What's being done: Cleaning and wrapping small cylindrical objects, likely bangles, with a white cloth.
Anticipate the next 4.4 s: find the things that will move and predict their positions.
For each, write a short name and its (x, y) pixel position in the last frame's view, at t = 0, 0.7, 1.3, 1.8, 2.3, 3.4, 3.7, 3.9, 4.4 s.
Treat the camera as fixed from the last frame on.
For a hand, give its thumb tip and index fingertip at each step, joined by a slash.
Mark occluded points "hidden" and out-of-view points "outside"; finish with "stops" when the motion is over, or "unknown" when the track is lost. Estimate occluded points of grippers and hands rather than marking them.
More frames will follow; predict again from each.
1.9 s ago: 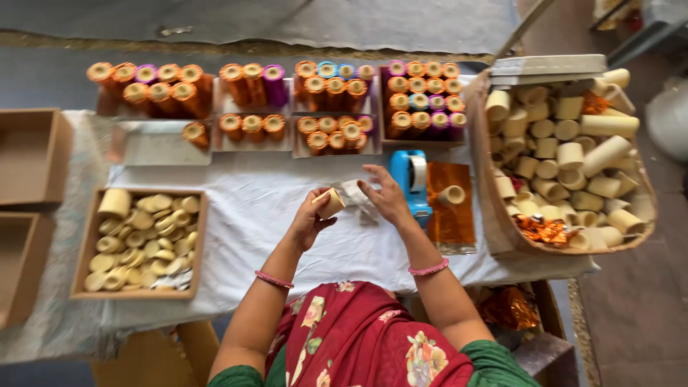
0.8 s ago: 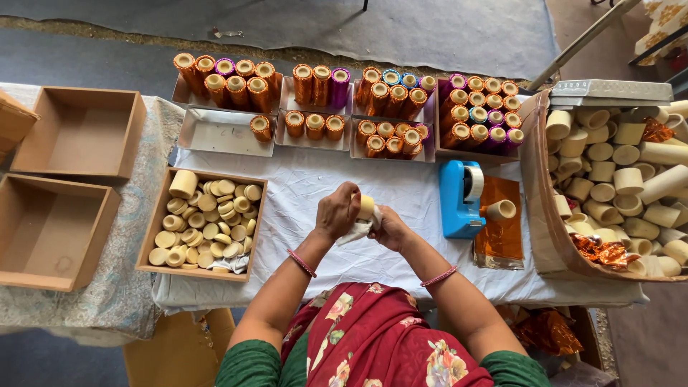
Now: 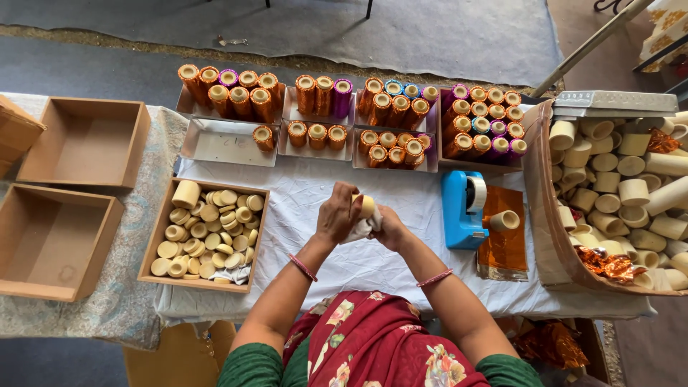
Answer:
short cream cardboard tube: (364, 205) (362, 211) (363, 207) (364, 199) (360, 204) (368, 208) (358, 205) (347, 229) (363, 212)
small white wiping cloth: (363, 226) (363, 189) (362, 187) (378, 197) (372, 212) (368, 205) (367, 203) (355, 216) (372, 200)
left hand: (360, 195)/(354, 191) (352, 191)/(355, 196) (353, 192)/(356, 195) (367, 208)/(360, 192) (356, 202)/(351, 197) (368, 200)/(361, 201) (351, 194)/(356, 200) (356, 215)/(366, 227) (361, 211)/(353, 200)
right hand: (363, 209)/(359, 201) (369, 210)/(367, 197) (374, 206)/(371, 193) (373, 201)/(370, 198) (370, 205)/(366, 205) (374, 197)/(367, 204) (361, 202)/(367, 196) (353, 242)/(352, 229) (384, 192)/(367, 193)

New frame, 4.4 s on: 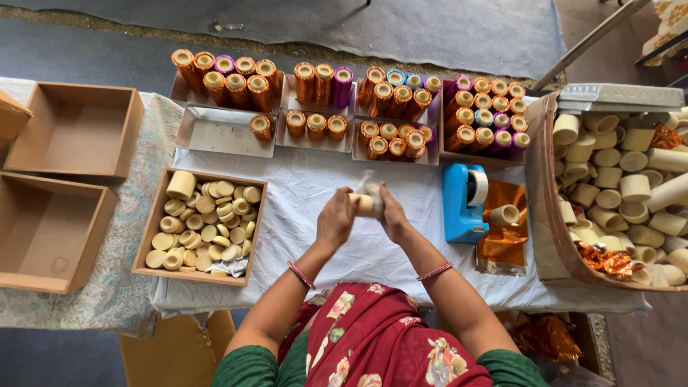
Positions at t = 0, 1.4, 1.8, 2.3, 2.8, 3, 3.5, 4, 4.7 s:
short cream cardboard tube: (362, 205) (364, 200) (353, 218) (363, 203) (362, 202) (374, 206) (372, 212) (361, 209) (348, 201)
small white wiping cloth: (372, 193) (383, 204) (366, 222) (370, 209) (375, 204) (389, 233) (380, 200) (363, 186) (358, 195)
left hand: (361, 205)/(352, 193) (369, 212)/(361, 187) (355, 230)/(358, 206) (365, 214)/(361, 209) (359, 206)/(364, 210) (378, 217)/(372, 204) (380, 222)/(371, 203) (375, 217)/(362, 197) (352, 194)/(352, 201)
right hand: (384, 186)/(367, 186) (385, 195)/(377, 191) (371, 233)/(361, 219) (376, 191)/(365, 186) (366, 216)/(369, 196) (387, 196)/(376, 198) (372, 219)/(373, 195) (367, 207)/(365, 187) (363, 218)/(360, 184)

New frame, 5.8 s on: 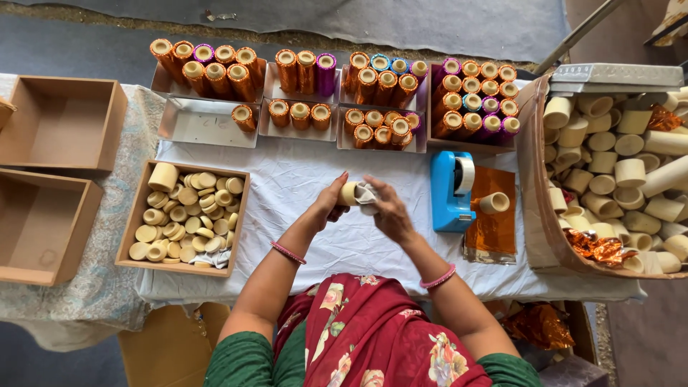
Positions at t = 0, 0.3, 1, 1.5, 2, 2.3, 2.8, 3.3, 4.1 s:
small white wiping cloth: (367, 197) (352, 182) (347, 182) (352, 175) (362, 182) (364, 190) (350, 192) (370, 193) (356, 189)
left hand: (344, 171)/(351, 196) (355, 173)/(359, 202) (360, 204)/(359, 192) (343, 188)/(338, 191) (366, 196)/(355, 181) (356, 198)/(345, 176) (335, 184)/(346, 207) (362, 202)/(350, 182) (341, 184)/(350, 206)
right hand: (370, 204)/(361, 191) (357, 198)/(358, 178) (367, 185)/(363, 180) (361, 185)/(350, 182) (374, 180)/(367, 183) (358, 199)/(357, 190) (357, 217)/(349, 188) (374, 180)/(359, 185) (359, 208)/(360, 189)

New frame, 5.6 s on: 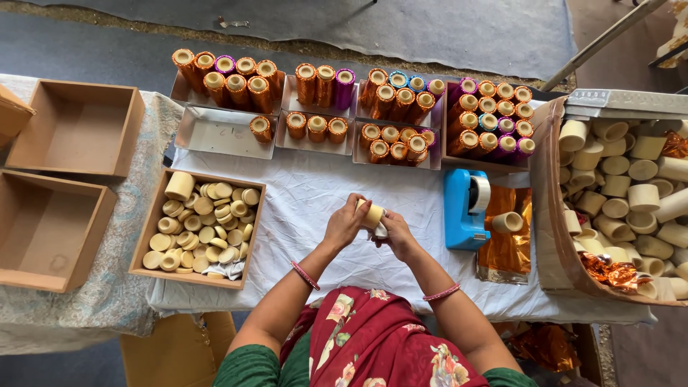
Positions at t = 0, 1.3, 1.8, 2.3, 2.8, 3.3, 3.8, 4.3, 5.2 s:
short cream cardboard tube: (371, 214) (364, 203) (353, 214) (360, 210) (365, 207) (365, 206) (359, 208) stops
small white wiping cloth: (380, 230) (382, 207) (369, 221) (382, 192) (362, 187) (366, 177) (364, 182) (371, 197) (367, 206)
left hand: (368, 202)/(363, 201) (370, 218)/(363, 195) (346, 202)/(347, 210) (357, 207)/(349, 206) (376, 219)/(367, 208) (367, 213)/(360, 197) (370, 222)/(359, 201) (364, 220)/(359, 197) (356, 220)/(356, 197)
right hand: (379, 214)/(376, 210) (388, 195)/(378, 195) (365, 231)/(365, 221) (374, 208)/(373, 196) (377, 196)/(373, 195) (380, 188)/(366, 195) (364, 201)/(363, 187) (367, 206)/(376, 192) (369, 214)/(367, 206)

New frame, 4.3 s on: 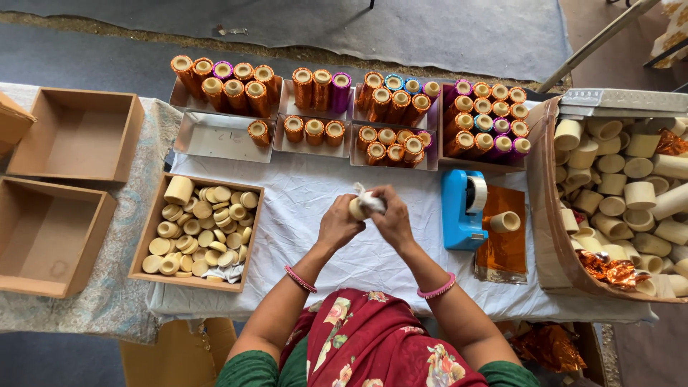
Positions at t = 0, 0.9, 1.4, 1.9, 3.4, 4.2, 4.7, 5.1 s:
small white wiping cloth: (369, 199) (365, 208) (360, 208) (367, 214) (367, 230) (367, 216) (370, 216) (361, 213)
right hand: (365, 208)/(373, 194) (368, 216)/(365, 208) (365, 222)/(363, 213) (366, 227)/(367, 219) (365, 235)/(365, 224) (365, 213)/(365, 206) (370, 211)/(371, 205) (359, 222)/(359, 213)

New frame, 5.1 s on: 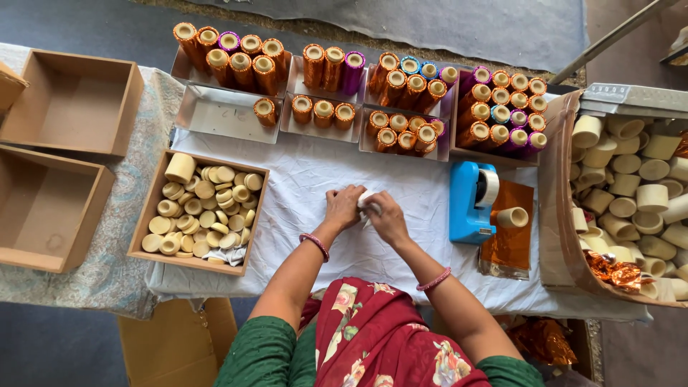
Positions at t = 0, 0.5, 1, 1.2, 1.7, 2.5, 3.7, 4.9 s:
small white wiping cloth: (368, 202) (377, 192) (372, 207) (369, 195) (369, 201) (369, 208) (370, 199) (368, 202)
right hand: (365, 211)/(366, 202) (373, 198)/(375, 193) (373, 197)/(375, 192) (367, 206)/(369, 197) (367, 202)/(370, 195) (371, 194)/(375, 189) (366, 208)/(366, 199) (373, 211)/(367, 198)

